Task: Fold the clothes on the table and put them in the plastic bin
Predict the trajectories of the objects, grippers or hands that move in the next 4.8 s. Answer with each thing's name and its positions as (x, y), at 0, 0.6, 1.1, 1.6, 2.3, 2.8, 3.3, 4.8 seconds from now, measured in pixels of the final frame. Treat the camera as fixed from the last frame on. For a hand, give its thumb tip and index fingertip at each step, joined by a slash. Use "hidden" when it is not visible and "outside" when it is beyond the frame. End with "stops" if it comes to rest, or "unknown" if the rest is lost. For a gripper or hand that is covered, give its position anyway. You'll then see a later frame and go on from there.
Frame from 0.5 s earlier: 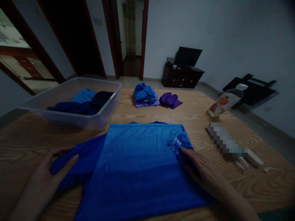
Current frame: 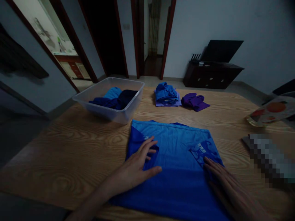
blue gradient marathon T-shirt: (171, 165) (168, 165) (169, 165) (167, 166) (166, 168) (168, 161) (167, 157) (166, 156)
left hand: (155, 159)/(154, 139) (124, 152)/(128, 138) (136, 137)/(132, 136) (117, 191)/(125, 164) (99, 187)/(120, 175) (108, 146)/(114, 145) (127, 140)/(121, 131) (162, 177)/(165, 157)
right hand: (213, 185)/(206, 164) (226, 175)/(218, 158) (206, 148)/(206, 148) (234, 220)/(224, 181) (243, 207)/(224, 187) unknown

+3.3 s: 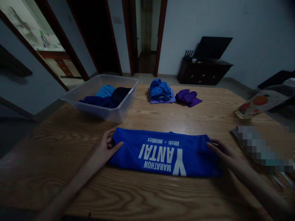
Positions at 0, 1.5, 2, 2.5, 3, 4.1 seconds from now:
blue gradient marathon T-shirt: (162, 153) (162, 152) (136, 147) (132, 145) (133, 149) (131, 160)
left hand: (122, 139)/(116, 130) (158, 173)/(161, 154) (129, 138)/(141, 147) (119, 140)/(117, 128) (120, 147)/(122, 133) (114, 144)/(120, 136)

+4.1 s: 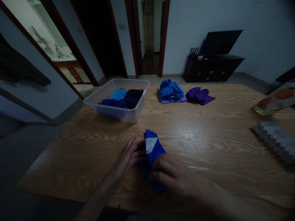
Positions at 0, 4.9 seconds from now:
blue gradient marathon T-shirt: (153, 157) (129, 105)
dark purple garment with arrow logo: (199, 96) (186, 167)
left hand: (135, 142)/(138, 135) (131, 152)/(135, 146)

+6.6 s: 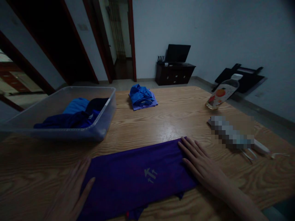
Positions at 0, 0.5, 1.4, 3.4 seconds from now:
dark purple garment with arrow logo: (141, 177) (143, 180) (182, 173) (181, 165)
left hand: (88, 182)/(90, 160) (98, 178)/(93, 180) (164, 153)/(166, 147) (157, 134)/(163, 137)
right hand: (183, 160)/(179, 143) (184, 158)/(178, 142) (148, 210)/(146, 183) (190, 156)/(193, 147)

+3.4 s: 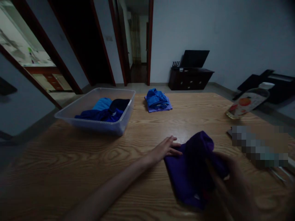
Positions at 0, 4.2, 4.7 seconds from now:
dark purple garment with arrow logo: (196, 169) (115, 114) (115, 114)
plain blue garment: (156, 97) (158, 98) (165, 102)
left hand: (173, 136)/(178, 139) (156, 96)/(153, 96) (156, 96)/(159, 98)

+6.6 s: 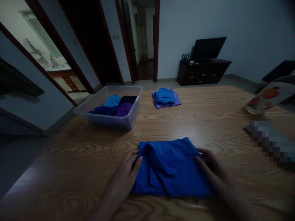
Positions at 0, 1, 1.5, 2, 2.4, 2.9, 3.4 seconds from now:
plain blue garment: (170, 168) (173, 168) (170, 169) (172, 170) (174, 167) (173, 167) (176, 168)
left hand: (142, 158)/(145, 153) (149, 157)/(151, 151) (149, 159)/(147, 152) (160, 149)/(161, 144) (155, 149)/(155, 146) (151, 151)/(148, 149) (151, 149)/(148, 143)
right hand: (197, 156)/(195, 149) (158, 172)/(152, 159) (193, 156)/(183, 144) (194, 152)/(185, 147) (198, 152)/(194, 148) (212, 191)/(206, 178) (225, 207)/(218, 202)

